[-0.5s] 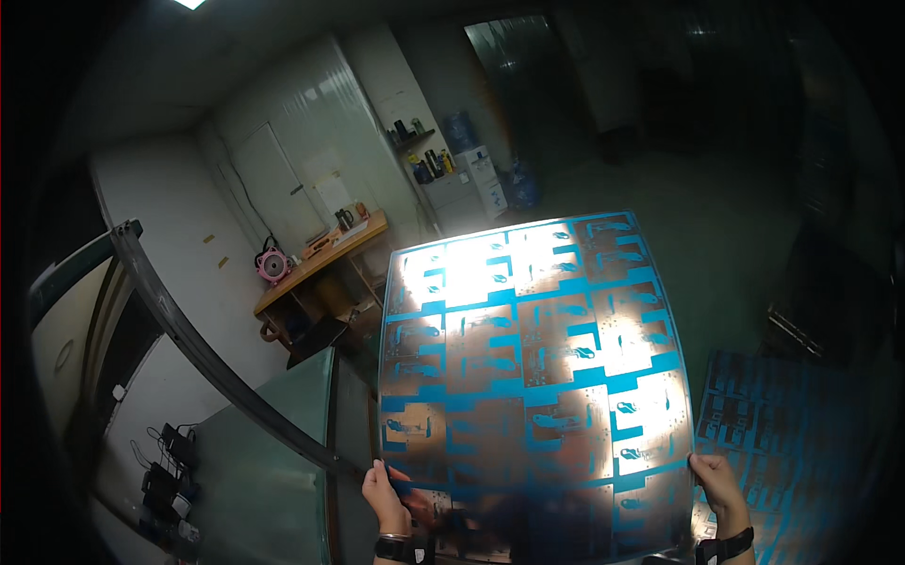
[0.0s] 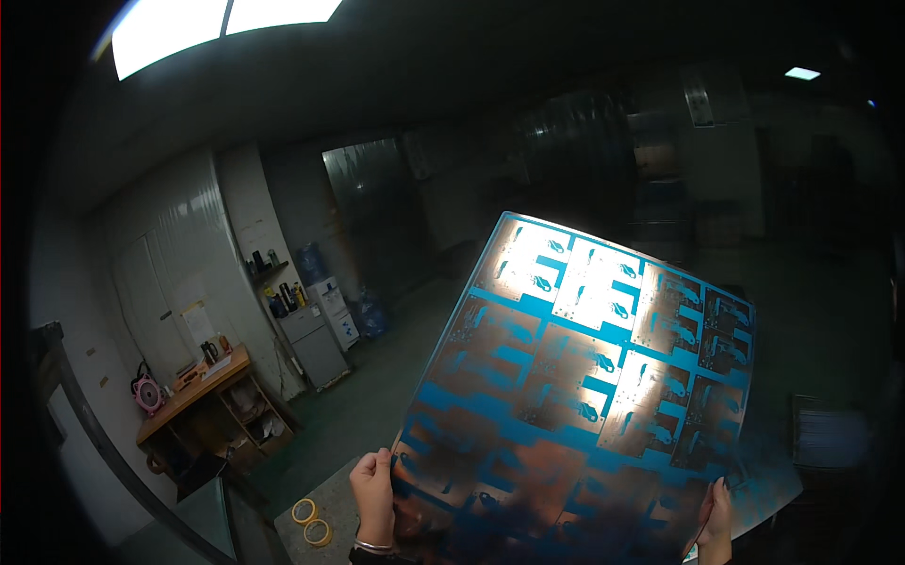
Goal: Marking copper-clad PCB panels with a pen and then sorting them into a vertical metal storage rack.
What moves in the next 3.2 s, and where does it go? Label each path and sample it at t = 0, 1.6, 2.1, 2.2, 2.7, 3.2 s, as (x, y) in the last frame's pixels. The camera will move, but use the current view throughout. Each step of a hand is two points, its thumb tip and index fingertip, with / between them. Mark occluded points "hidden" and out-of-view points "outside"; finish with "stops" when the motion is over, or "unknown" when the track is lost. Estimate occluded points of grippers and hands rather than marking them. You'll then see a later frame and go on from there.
blue-patterned copper PCB panel: (580, 407) (646, 453) (635, 473) (634, 476) (626, 487) (642, 505)
left hand: (382, 450)/(395, 463) (448, 495)/(465, 508) (432, 510)/(450, 521) (432, 513)/(449, 524) (446, 516)/(454, 519) (471, 515)/(480, 519)
right hand: (721, 474)/(707, 474) (797, 517)/(796, 507) (778, 543)/(778, 528) (777, 544)/(778, 528) (785, 544)/(779, 538) (802, 545)/(797, 540)

